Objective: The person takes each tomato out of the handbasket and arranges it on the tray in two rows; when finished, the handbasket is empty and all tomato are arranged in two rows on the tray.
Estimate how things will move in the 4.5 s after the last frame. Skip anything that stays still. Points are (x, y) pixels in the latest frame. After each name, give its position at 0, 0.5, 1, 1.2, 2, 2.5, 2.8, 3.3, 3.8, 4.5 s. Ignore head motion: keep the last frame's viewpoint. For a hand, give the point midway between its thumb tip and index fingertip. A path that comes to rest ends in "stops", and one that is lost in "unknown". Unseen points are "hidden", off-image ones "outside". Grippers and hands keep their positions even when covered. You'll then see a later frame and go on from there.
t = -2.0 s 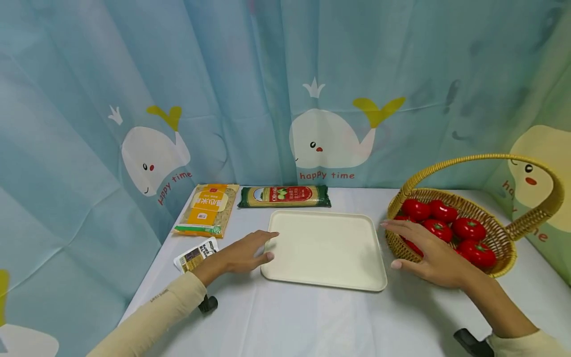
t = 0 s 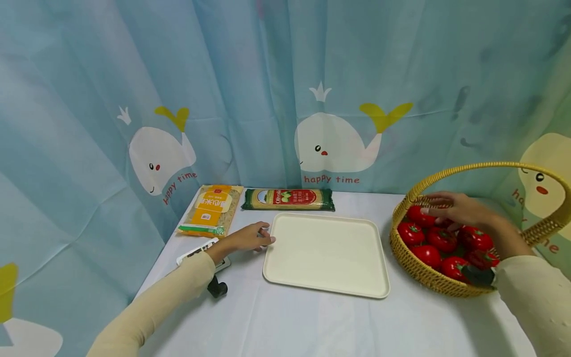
red tomato: (420, 215) (420, 215) (419, 215) (419, 215) (421, 214) (423, 212) (426, 212) (433, 211) (433, 211) (430, 220)
right hand: (435, 203) (431, 206) (430, 208) (430, 209) (428, 212) (430, 209) (431, 208) (438, 208) (439, 208) (434, 220)

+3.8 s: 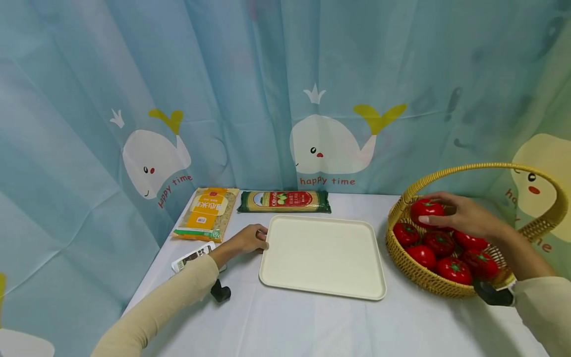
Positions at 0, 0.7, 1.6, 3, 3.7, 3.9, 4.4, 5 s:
red tomato: (427, 212) (425, 221) (381, 234) (333, 221) (317, 219) (313, 219) (306, 219) (293, 221)
right hand: (433, 208) (429, 221) (386, 232) (339, 220) (324, 218) (320, 218) (313, 217) (300, 219)

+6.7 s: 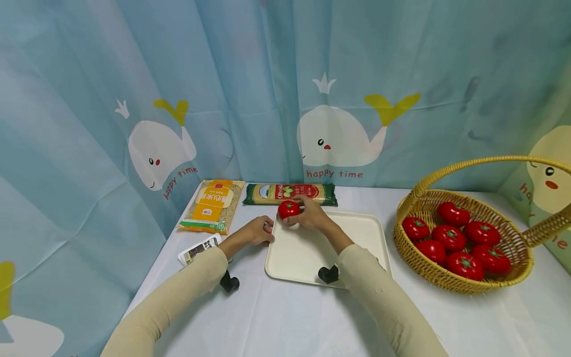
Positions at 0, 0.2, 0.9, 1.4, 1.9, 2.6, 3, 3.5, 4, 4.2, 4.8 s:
right hand: (299, 209) (302, 209) (315, 209) (340, 221) (383, 230) (457, 220) (464, 205) (466, 196) (470, 198) (469, 199) (470, 204)

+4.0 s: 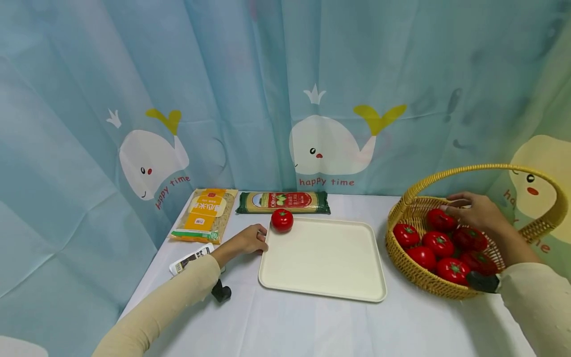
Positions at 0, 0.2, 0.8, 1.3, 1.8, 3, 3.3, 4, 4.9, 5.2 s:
red tomato: (442, 219) (442, 219) (442, 219) (439, 221) (437, 221) (442, 215) (439, 216) (439, 229) (402, 247) (386, 245)
right hand: (457, 204) (457, 205) (458, 210) (449, 215) (446, 219) (445, 212) (441, 214) (440, 227) (405, 247) (388, 246)

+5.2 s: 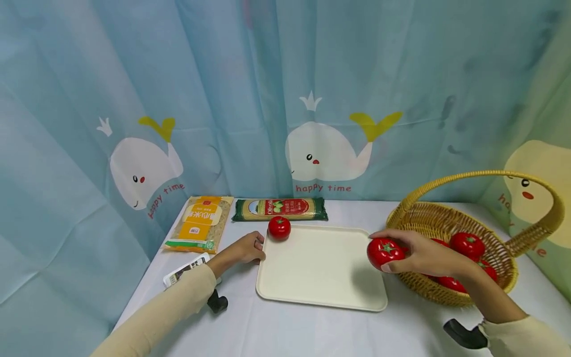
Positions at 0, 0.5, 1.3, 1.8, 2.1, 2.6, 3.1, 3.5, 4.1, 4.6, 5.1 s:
red tomato: (386, 253) (370, 253) (345, 240) (338, 239) (336, 241) (332, 243) (325, 234) (320, 230) (314, 229) (309, 229) (307, 227)
right hand: (388, 253) (372, 253) (348, 240) (340, 239) (340, 242) (334, 244) (330, 234) (325, 231) (321, 228) stops

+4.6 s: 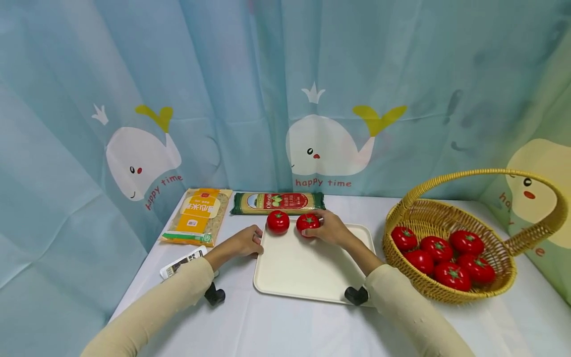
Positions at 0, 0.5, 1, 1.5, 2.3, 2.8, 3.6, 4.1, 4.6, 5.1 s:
red tomato: (403, 238) (403, 238) (403, 238) (403, 238) (403, 238) (403, 238) (403, 238) (403, 238) (405, 235) (419, 223)
right hand: (318, 222) (317, 221) (314, 222) (313, 221) (324, 219) (347, 234) (422, 235) (412, 232) (412, 225) (418, 215)

